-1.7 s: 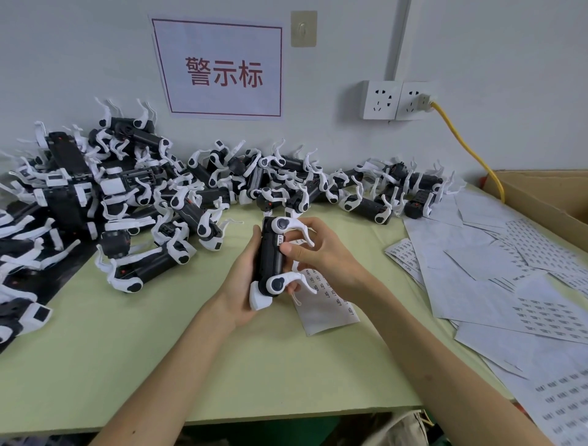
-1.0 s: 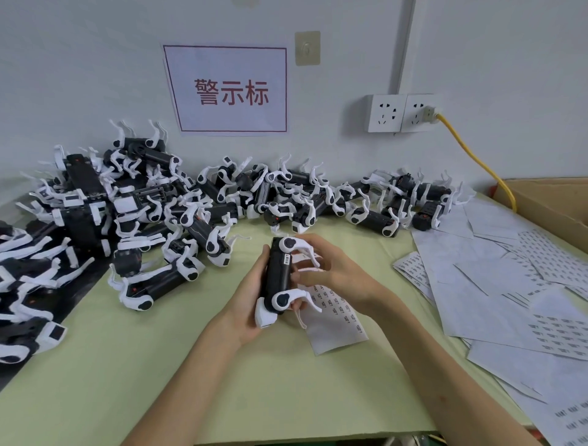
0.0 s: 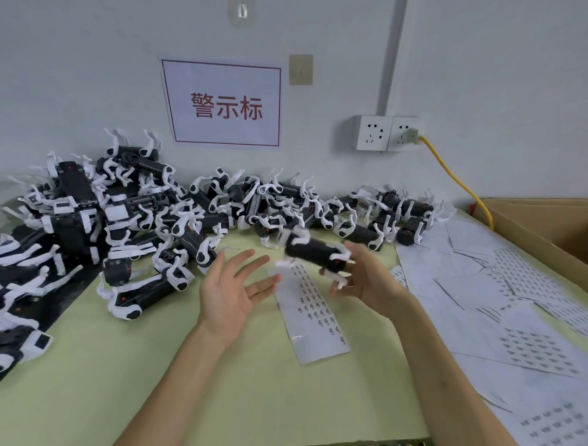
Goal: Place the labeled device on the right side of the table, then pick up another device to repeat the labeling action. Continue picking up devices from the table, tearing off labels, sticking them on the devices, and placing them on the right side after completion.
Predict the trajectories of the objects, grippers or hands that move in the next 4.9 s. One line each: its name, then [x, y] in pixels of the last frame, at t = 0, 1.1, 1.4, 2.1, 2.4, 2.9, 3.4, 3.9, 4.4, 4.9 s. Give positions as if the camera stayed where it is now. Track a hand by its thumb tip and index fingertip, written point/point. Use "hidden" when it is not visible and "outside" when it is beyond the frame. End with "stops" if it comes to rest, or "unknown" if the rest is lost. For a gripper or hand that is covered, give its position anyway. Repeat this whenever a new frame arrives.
black and white robot dog toy: [315, 253] [495, 259] [519, 241] [586, 192] hidden hidden hidden hidden hidden hidden
black and white robot dog toy: [195, 245] [243, 274] [256, 280] [259, 279] [259, 277] [243, 260] [278, 266] [294, 254] [291, 271] [274, 266]
left hand: [227, 250]/[257, 254] [241, 261]/[236, 268] [250, 265]/[245, 271] [253, 267]/[247, 274] [252, 265]/[243, 277] [226, 251]/[227, 267] [255, 265]/[270, 264] [272, 256]/[295, 261] [280, 268]/[295, 277] [268, 259]/[285, 265]
right hand: [339, 245]/[324, 254] [407, 239]/[412, 232] [464, 251]/[508, 233] [568, 211]/outside [518, 266]/[516, 268] [310, 257]/[299, 250] [279, 293]/[282, 253] [294, 264]/[299, 235] [304, 265]/[290, 244] [291, 267]/[285, 262]

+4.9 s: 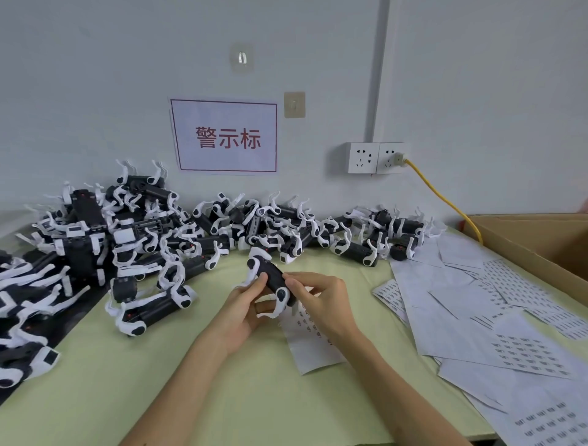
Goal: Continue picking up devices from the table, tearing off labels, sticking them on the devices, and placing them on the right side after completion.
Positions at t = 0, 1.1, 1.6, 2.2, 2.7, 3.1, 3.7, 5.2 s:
black and white robot dog toy: [273, 279] [286, 284] [251, 270] [242, 293] [253, 300] [254, 301] [252, 307] [259, 309]
narrow white label sheet: [311, 340] [311, 340] [307, 329] [308, 313] [302, 306] [303, 307] [302, 313] [312, 319]
left hand: [268, 273]/[284, 279] [261, 268]/[291, 284] [262, 288]/[261, 270] [252, 272]/[252, 281] [271, 291]/[291, 276] [269, 293]/[292, 275] [269, 302]/[295, 282] [276, 303]/[300, 284]
right hand: [289, 280]/[284, 276] [298, 271]/[297, 266] [299, 303]/[302, 275] [314, 291]/[306, 256] [308, 280]/[304, 270] [306, 279]/[300, 265] [300, 278]/[300, 273] [315, 274]/[310, 280]

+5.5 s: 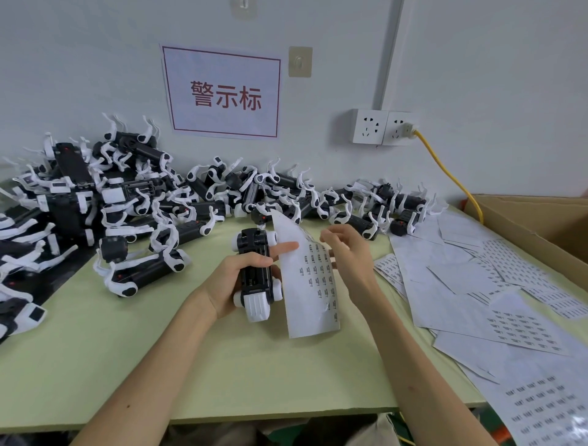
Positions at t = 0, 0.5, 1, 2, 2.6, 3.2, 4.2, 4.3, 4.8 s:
black and white robot dog toy: [255, 272] [256, 274] [255, 273] [263, 264] [261, 267] [259, 266] [264, 259] [266, 260] [258, 259]
narrow white label sheet: [307, 278] [311, 273] [311, 285] [316, 308] stops
small warning sticker: hidden hidden hidden hidden [305, 254] hidden [306, 238] [305, 238] [285, 251]
left hand: [272, 264]/[296, 250] [275, 266]/[298, 249] [272, 264]/[297, 250] [281, 251]/[292, 253] [278, 252]/[292, 251] [275, 250]/[289, 249] [264, 229]/[280, 251] [261, 228]/[284, 248] [243, 224]/[271, 251]
right hand: [324, 231]/[322, 233] [311, 245]/[306, 232] [303, 248]/[303, 240] [333, 235]/[333, 224] [308, 257]/[302, 229] [302, 256]/[292, 259] [308, 241]/[304, 242] [306, 241]/[303, 243] [285, 254]/[284, 259]

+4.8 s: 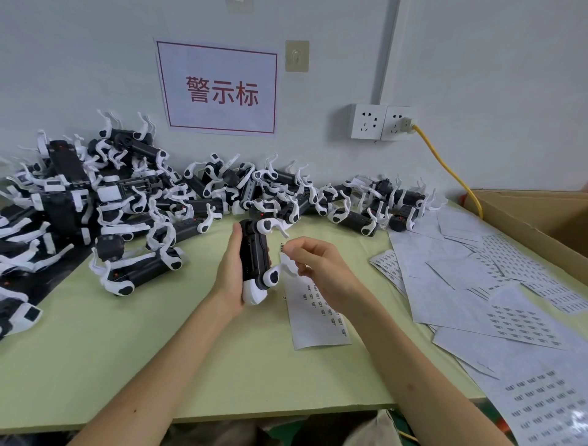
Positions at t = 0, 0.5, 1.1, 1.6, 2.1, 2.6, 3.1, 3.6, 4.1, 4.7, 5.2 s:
black and white robot dog toy: [255, 257] [264, 260] [265, 261] [266, 261] [267, 262] [267, 262] [268, 263] [269, 263] [264, 261] [269, 268] [266, 267]
left hand: [240, 221]/[269, 248] [240, 223]/[282, 242] [240, 228]/[278, 245] [241, 227]/[282, 244] [241, 227]/[282, 245] [242, 226]/[284, 241] [242, 226]/[285, 240] [245, 228]/[281, 245] [240, 226]/[275, 249] [254, 229]/[296, 244] [261, 230]/[298, 251]
right hand: [283, 251]/[282, 256] [279, 248]/[279, 256] [276, 248]/[279, 255] [276, 250]/[281, 256] [277, 249]/[280, 255] [277, 248]/[282, 255] [278, 248]/[282, 256] [279, 249]/[285, 257] [276, 246]/[292, 264] [270, 253]/[288, 265] [280, 249]/[293, 265]

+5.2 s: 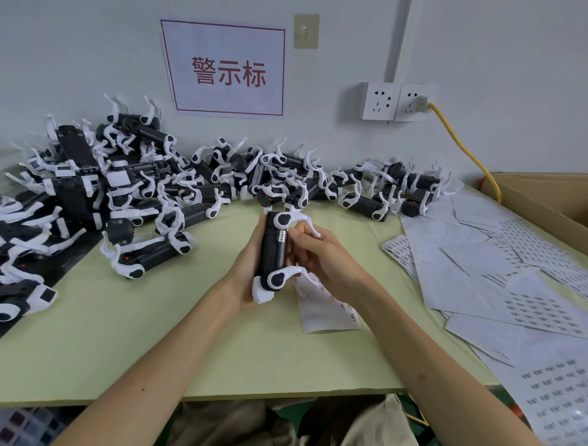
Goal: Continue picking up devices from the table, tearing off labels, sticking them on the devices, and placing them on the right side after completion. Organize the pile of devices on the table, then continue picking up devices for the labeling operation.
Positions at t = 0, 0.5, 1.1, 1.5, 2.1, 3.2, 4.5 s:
black and white robot dog toy: [274, 251] [275, 254] [275, 253] [275, 253] [298, 222] hidden hidden
black and white robot dog toy: [153, 254] [153, 254] [153, 254] [153, 254] [153, 254] [153, 254] [138, 238]
pile of robot dog toys: [110, 176] [110, 176] [110, 176] [110, 176] [110, 176] [110, 176] [87, 189]
small warning sticker: [282, 236] [283, 236] [285, 236] [286, 238] [312, 221] hidden hidden
left hand: [269, 214]/[306, 235] [270, 215]/[309, 232] [265, 215]/[305, 228] [278, 215]/[297, 237] [267, 210]/[282, 218] [244, 217]/[265, 221] [11, 188]/[16, 184]
right hand: [288, 233]/[302, 249] [283, 240]/[298, 250] [283, 243]/[295, 249] [303, 219]/[297, 206] [316, 217]/[317, 219] [528, 190]/[510, 177] [138, 258]/[113, 212]

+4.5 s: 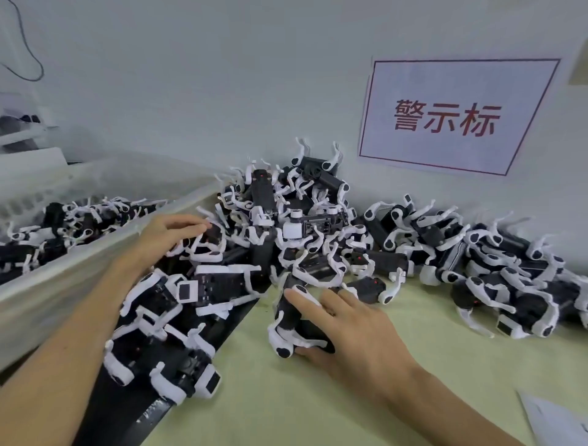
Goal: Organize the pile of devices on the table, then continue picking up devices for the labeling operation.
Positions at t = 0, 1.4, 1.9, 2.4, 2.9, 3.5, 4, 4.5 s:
black and white robot dog toy: [165, 362] [165, 362] [165, 362] [165, 362] outside outside outside outside
black and white robot dog toy: [308, 326] hidden [436, 342] [466, 388] hidden hidden hidden hidden
pile of robot dog toys: [262, 235] hidden [309, 240] [318, 294] [348, 360] stops

